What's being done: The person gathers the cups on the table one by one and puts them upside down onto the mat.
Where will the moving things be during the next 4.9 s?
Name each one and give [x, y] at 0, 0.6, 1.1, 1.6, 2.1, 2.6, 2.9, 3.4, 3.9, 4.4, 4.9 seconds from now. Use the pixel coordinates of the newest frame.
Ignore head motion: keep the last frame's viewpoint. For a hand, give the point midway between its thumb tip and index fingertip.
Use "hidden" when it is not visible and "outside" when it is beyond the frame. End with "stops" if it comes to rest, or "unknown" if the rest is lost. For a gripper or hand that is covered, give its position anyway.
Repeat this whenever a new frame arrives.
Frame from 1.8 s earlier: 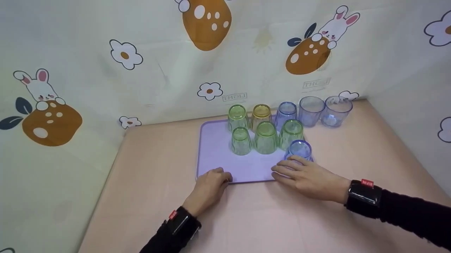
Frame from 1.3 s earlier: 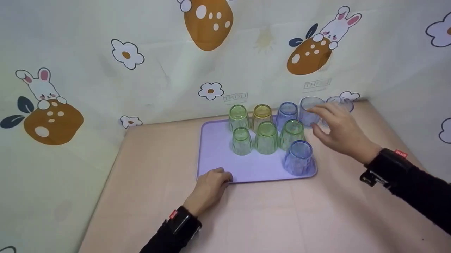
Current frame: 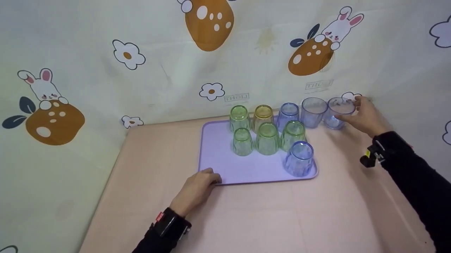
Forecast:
clear blue glass cup: [339, 112] [339, 113] [340, 113] [343, 114] [346, 100] [339, 89] [327, 89] [308, 94] [291, 112] [276, 134] [270, 147]
right hand: [342, 108] [339, 110] [340, 111] [343, 111] [347, 99] [336, 91] [324, 91] [301, 105] [285, 126] [270, 148] [259, 163]

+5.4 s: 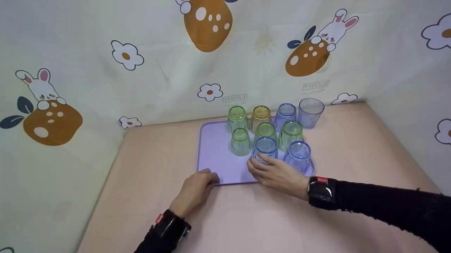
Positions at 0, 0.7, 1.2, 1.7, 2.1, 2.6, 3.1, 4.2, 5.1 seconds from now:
right hand: [254, 168] [257, 171] [258, 173] [257, 174] [253, 177] [247, 176] [268, 133] [317, 111] [311, 112]

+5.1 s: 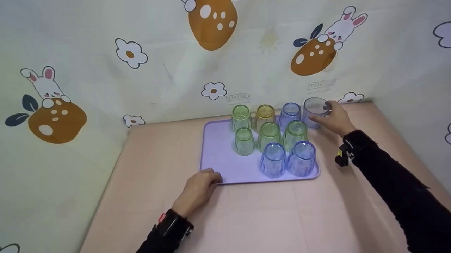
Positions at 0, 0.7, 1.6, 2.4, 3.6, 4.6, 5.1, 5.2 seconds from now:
clear blue glass cup: [315, 112] [316, 114] [319, 99] [313, 87] [271, 99] [243, 139] [241, 153] [242, 154]
right hand: [316, 112] [316, 113] [320, 99] [311, 88] [263, 108] [238, 154] [232, 169] [232, 170]

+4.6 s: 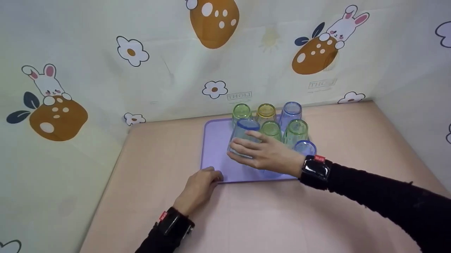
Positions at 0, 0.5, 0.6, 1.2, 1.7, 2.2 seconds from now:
clear blue glass cup: [244, 138] [242, 151] [243, 153] [245, 156] stops
right hand: [239, 153] [233, 167] [233, 168] [234, 172] stops

